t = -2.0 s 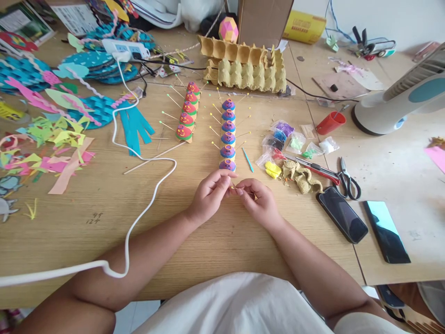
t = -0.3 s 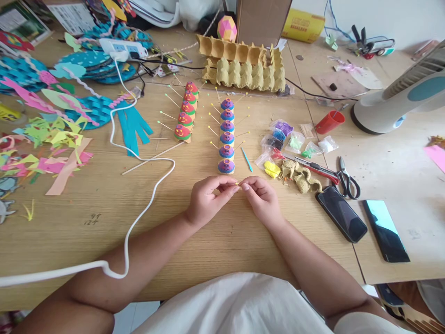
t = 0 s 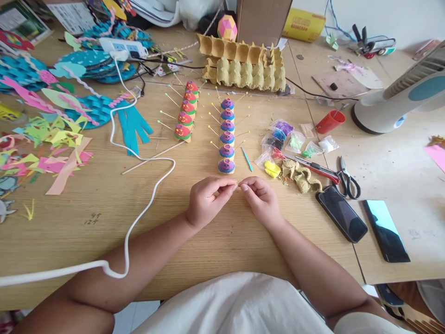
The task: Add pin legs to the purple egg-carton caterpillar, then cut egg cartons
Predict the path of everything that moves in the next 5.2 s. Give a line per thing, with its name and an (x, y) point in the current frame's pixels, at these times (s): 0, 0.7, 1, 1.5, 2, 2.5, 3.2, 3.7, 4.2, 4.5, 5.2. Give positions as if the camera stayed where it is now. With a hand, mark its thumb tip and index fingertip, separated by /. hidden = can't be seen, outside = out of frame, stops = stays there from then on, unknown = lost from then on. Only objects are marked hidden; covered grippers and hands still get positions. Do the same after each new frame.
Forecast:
toothpick pin with yellow tip: (238, 185) (238, 185) (237, 185) (238, 186) (237, 185) (235, 182) (227, 177) (209, 160) (213, 162) stops
left hand: (233, 186)/(236, 184) (236, 181)/(236, 182) (235, 181)/(236, 182) (236, 183)/(235, 186) (233, 180)/(235, 184) (230, 179)/(231, 180) (227, 176)/(226, 178) (208, 156)/(203, 158) (213, 159)/(210, 160) stops
right hand: (241, 185)/(239, 190) (242, 184)/(239, 189) (242, 184)/(240, 189) (240, 184)/(239, 189) (241, 184)/(242, 190) (242, 185)/(242, 190) (239, 187)/(238, 187) (236, 183)/(239, 161) (224, 173)/(226, 157) stops

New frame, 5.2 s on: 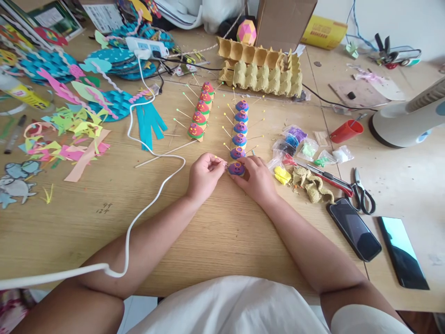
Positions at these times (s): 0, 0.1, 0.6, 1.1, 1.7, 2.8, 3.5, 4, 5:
left hand: (225, 162)/(219, 164) (225, 163)/(219, 165) (226, 164)/(222, 166) (227, 164)/(223, 164) (227, 168)/(222, 157) (205, 154)/(208, 150) (225, 158)/(229, 143) (231, 160)/(236, 146) (232, 159)/(237, 149)
right hand: (232, 175)/(234, 162) (233, 175)/(234, 162) (233, 175)/(235, 162) (233, 175)/(235, 161) (232, 175)/(237, 161) (247, 154)/(247, 150) (247, 152)/(247, 155) stops

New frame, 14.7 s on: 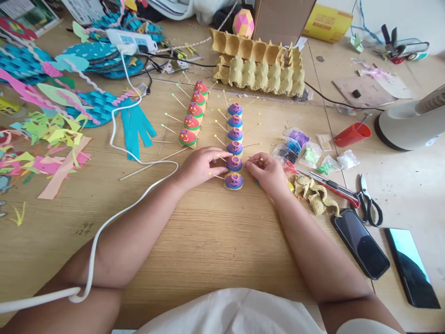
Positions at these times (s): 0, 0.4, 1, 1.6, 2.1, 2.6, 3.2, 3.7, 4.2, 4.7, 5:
right hand: (244, 162)/(248, 165) (243, 161)/(246, 165) (245, 162)/(244, 166) (245, 164)/(244, 166) (244, 162)/(244, 167) (244, 162)/(243, 167) (244, 163)/(243, 167) (244, 163)/(245, 165) (245, 162)/(247, 165) (245, 164)/(247, 159) (255, 165)/(257, 152)

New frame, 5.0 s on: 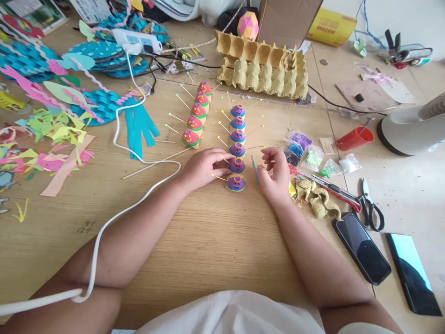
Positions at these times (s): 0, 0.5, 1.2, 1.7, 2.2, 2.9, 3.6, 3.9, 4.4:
left hand: (232, 170)/(236, 158) (232, 170)/(236, 158) (231, 170)/(236, 158) (233, 171)/(237, 158) (231, 167)/(237, 155) (231, 167)/(237, 155) (231, 167)/(237, 155) (231, 167)/(237, 155) (223, 162)/(232, 151)
right hand: (258, 167)/(259, 154) (250, 165)/(251, 167) (251, 165)/(252, 165) (271, 156)/(266, 162) (264, 158)/(261, 162) (262, 160)/(260, 164) (268, 157)/(260, 161) (266, 157)/(264, 156) (270, 157)/(268, 149)

